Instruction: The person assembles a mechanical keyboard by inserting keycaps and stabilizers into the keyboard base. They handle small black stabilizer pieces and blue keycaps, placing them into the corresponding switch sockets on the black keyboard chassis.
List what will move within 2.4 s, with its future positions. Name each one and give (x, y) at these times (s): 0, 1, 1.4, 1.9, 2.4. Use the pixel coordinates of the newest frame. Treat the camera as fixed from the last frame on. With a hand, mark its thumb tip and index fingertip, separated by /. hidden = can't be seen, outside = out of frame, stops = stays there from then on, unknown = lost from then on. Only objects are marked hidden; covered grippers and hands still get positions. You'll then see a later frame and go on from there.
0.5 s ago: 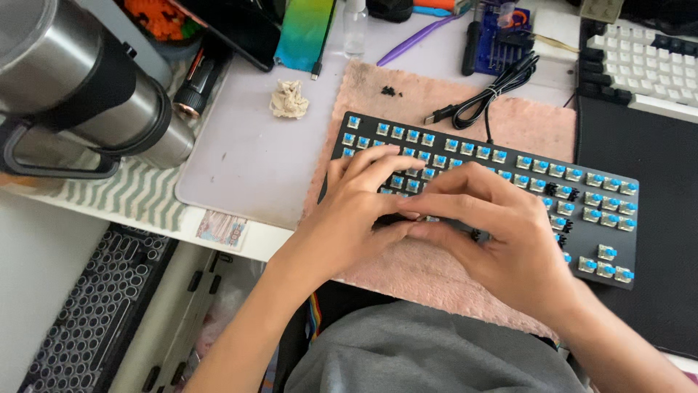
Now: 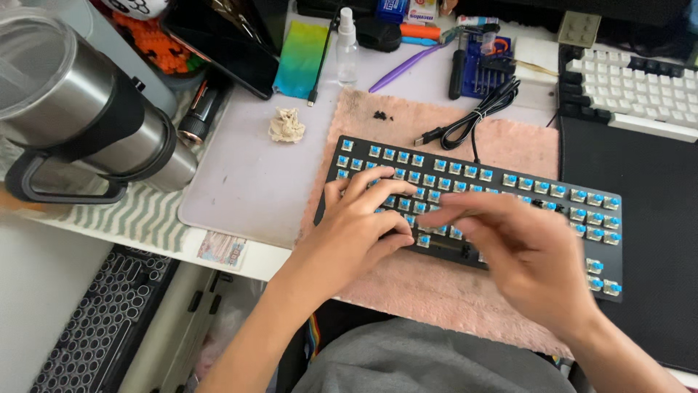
small metal screwdriver: hidden (527, 214) (432, 216) (332, 198) (324, 194)
left hand: (410, 240)/(400, 242) (392, 110)/(383, 108) (337, 150)/(341, 152) (271, 198)/(281, 192) (287, 209)/(297, 205)
right hand: (462, 220)/(443, 199) (513, 226)/(519, 197) (420, 223)/(422, 213) (324, 205)/(330, 193) (315, 202)/(323, 193)

